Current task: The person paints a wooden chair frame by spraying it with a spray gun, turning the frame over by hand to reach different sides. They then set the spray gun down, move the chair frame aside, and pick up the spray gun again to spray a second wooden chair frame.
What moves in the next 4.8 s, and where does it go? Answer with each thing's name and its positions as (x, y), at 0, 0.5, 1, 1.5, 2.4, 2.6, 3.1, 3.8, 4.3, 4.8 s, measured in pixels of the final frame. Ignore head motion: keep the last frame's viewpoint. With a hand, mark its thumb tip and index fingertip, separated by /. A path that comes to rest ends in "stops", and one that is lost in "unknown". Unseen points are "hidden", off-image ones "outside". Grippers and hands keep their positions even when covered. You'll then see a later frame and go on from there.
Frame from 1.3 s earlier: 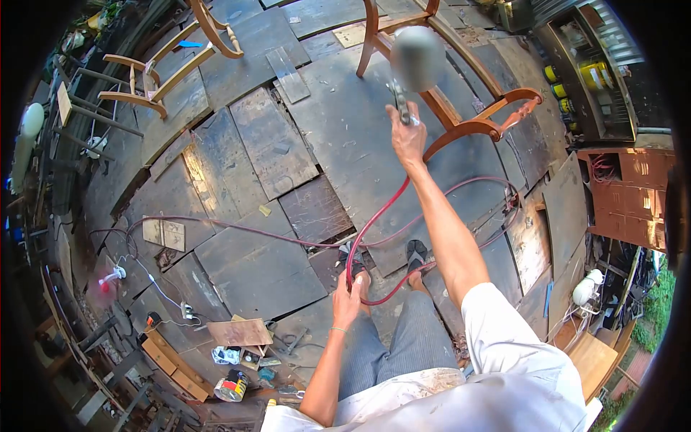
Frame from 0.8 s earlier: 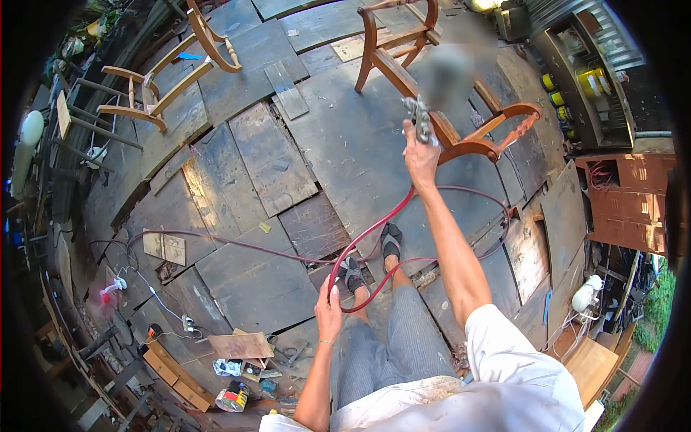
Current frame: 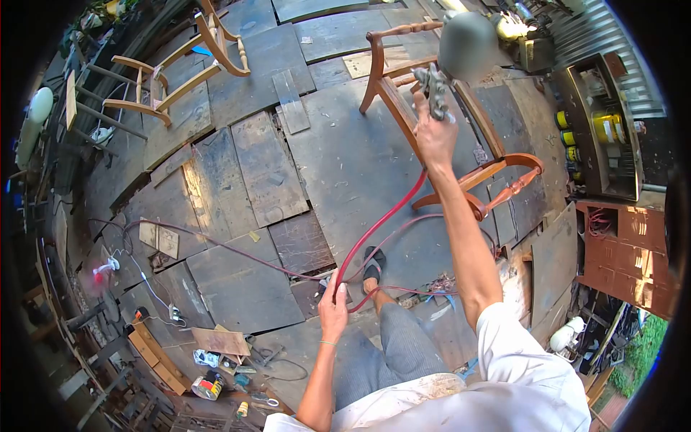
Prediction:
metal spray gun with paint cup: (448, 73) (399, 114) (386, 125) (448, 66) (437, 27) (437, 100) (420, 323) (365, 429) outside outside
red air hose: (354, 249) (351, 256) (353, 253) (373, 224) (420, 238) (383, 273) (350, 373) (409, 425) outside outside
left hand: (342, 287)/(335, 270) (348, 289)/(338, 275) (353, 287)/(338, 274) (374, 274)/(356, 252) (414, 281)/(396, 254) (359, 307)/(347, 290) (339, 362)/(335, 341) outside/(365, 423) outside outside
right hand: (415, 94)/(419, 102) (382, 133)/(391, 134) (375, 144)/(383, 144) (426, 83)/(431, 89) (428, 51)/(430, 65) (423, 140)/(419, 144) (395, 366)/(399, 342) outside outside/(454, 430) outside

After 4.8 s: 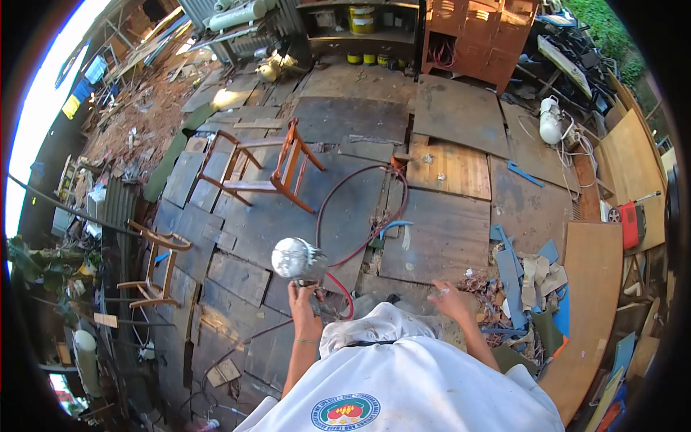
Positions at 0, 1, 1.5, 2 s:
metal spray gun with paint cup: (302, 270) (356, 256) (421, 255) (483, 160)
red air hose: (343, 289) (309, 243) (347, 233) (399, 146)
left hand: (311, 287)/(306, 278) (345, 277)/(338, 255) (404, 271)/(399, 241) (473, 172)/(463, 154)
right hand: (429, 300)/(435, 282) (373, 279)/(385, 238) (432, 276)/(450, 233) (507, 174)/(507, 147)

